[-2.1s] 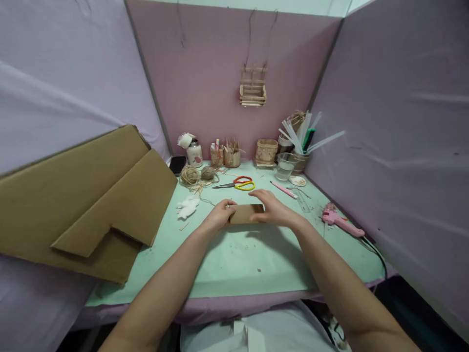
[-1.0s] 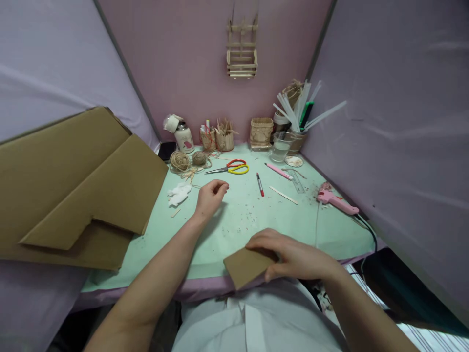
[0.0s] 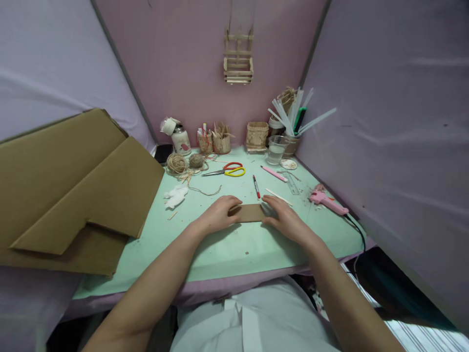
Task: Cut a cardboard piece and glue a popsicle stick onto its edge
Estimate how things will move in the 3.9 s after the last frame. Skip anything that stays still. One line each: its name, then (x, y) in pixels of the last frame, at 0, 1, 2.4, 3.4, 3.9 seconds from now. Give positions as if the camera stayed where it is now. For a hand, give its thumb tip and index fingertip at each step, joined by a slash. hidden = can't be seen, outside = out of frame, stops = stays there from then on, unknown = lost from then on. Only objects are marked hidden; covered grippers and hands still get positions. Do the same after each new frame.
left hand: (240, 218)/(244, 206) (271, 246)/(257, 220) stops
right hand: (262, 219)/(257, 200) (261, 222)/(251, 216) (328, 207)/(329, 199) (324, 198)/(321, 197) (318, 202)/(310, 201)

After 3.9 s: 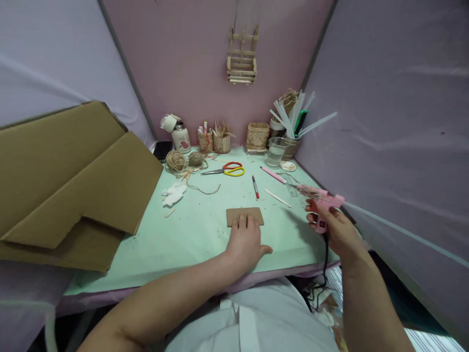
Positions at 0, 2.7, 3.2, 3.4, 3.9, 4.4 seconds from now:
pink hot glue gun: (322, 202) (311, 197) (310, 198) (314, 198) (281, 201) (280, 186)
wooden popsicle stick: (278, 198) (230, 179) (230, 185) (232, 197) (229, 190) (255, 203)
left hand: (271, 248)/(255, 221) (229, 186)/(234, 180) (234, 202)/(231, 196) (232, 218)/(234, 203) (230, 192)/(237, 194) (257, 205)/(264, 213)
right hand: (317, 203)/(310, 202) (298, 200)/(301, 204) (305, 198)/(302, 203) (310, 195)/(304, 200) (283, 199)/(273, 208) (264, 191)/(266, 197)

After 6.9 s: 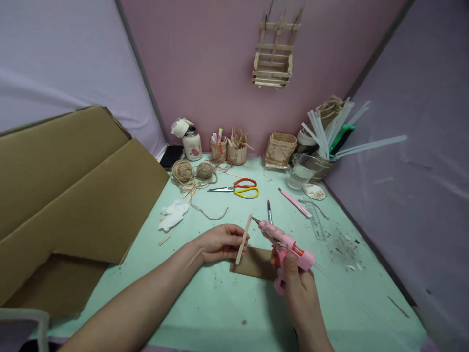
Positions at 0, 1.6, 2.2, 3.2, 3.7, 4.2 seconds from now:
pink hot glue gun: hidden hidden (280, 251) (274, 255) (273, 257) (270, 260)
wooden popsicle stick: (244, 240) (244, 238) (242, 236) (239, 229) (237, 228) (234, 223)
left hand: (246, 240)/(246, 238) (246, 239)/(246, 237) (246, 236)/(245, 233) (241, 230)/(241, 227) (239, 228)/(239, 224) (237, 224)/(237, 221)

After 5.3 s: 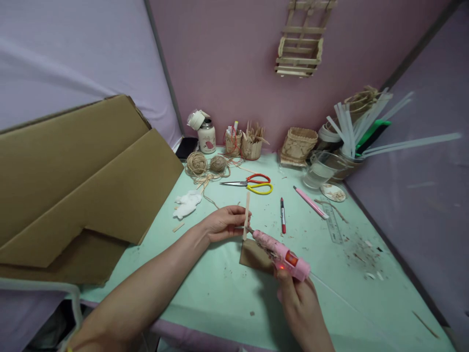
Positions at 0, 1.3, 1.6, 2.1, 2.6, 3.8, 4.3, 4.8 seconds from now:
pink hot glue gun: (283, 255) (308, 268) (372, 265) (363, 272) stops
wooden popsicle stick: (246, 216) (241, 210) (247, 215) (272, 242) (274, 242) (264, 243) (266, 242) (268, 244)
left hand: (250, 218)/(249, 215) (246, 210)/(243, 208) (251, 217)/(249, 214) (267, 240)/(269, 247) (262, 237)/(267, 233) (244, 238)/(249, 240) (246, 235)/(248, 239) (247, 234)/(249, 239)
right hand: (277, 264)/(264, 265) (302, 275)/(289, 253) (363, 270)/(370, 277) (321, 257)/(317, 247) (293, 245)/(289, 248) (286, 245)/(283, 248) (288, 245)/(284, 248) (294, 248)/(289, 250)

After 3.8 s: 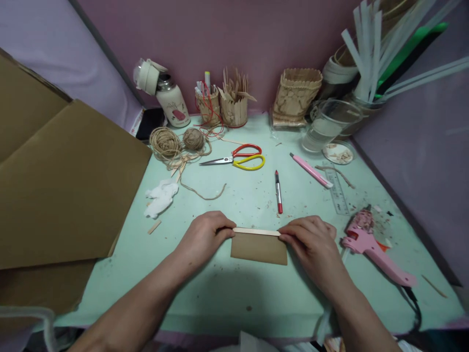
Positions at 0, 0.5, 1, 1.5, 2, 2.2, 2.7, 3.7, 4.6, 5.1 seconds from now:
small cardboard rectangle: (259, 247) (259, 247) (259, 247) (259, 247) (259, 247) (259, 249) (259, 246) (262, 249) (253, 213) (254, 210)
wooden popsicle stick: (256, 232) (258, 231) (261, 232) (261, 232) (260, 233) (261, 233) (260, 234) (263, 235) (253, 198) (253, 194)
left hand: (232, 229)/(238, 230) (234, 227)/(238, 230) (235, 225)/(238, 229) (236, 226)/(240, 230) (234, 229)/(239, 226) (236, 232)/(239, 224) (240, 242)/(238, 233) (250, 236)/(245, 237) (234, 203)/(232, 193) (250, 201)/(247, 197)
right hand: (282, 231)/(279, 233) (284, 232)/(280, 234) (291, 234)/(286, 235) (291, 233)/(285, 237) (290, 237)/(286, 234) (290, 241)/(287, 233) (278, 251)/(282, 231) (288, 233)/(283, 236) (287, 197)/(278, 194) (278, 191)/(273, 196)

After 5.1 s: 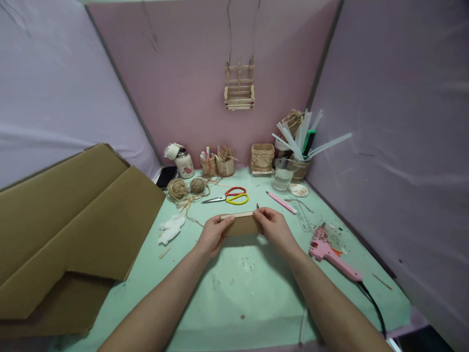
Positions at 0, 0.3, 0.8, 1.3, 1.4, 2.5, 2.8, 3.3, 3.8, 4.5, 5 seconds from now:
small cardboard rectangle: (240, 225) (239, 226) (239, 228) (240, 226) (241, 227) (241, 231) (241, 230) (241, 228) (242, 231) (242, 233) (244, 234)
wooden popsicle stick: (239, 214) (238, 216) (239, 217) (239, 216) (242, 218) (241, 220) (241, 221) (241, 217) (242, 219) (242, 221) (243, 223)
left hand: (236, 216)/(236, 218) (236, 218)/(236, 220) (235, 217)/(233, 223) (236, 218)/(236, 219) (238, 219)/(237, 220) (235, 219)/(239, 220) (237, 220)/(241, 219) (226, 214)/(234, 219) (229, 216)/(236, 220) (231, 217)/(236, 222) (233, 219)/(238, 224)

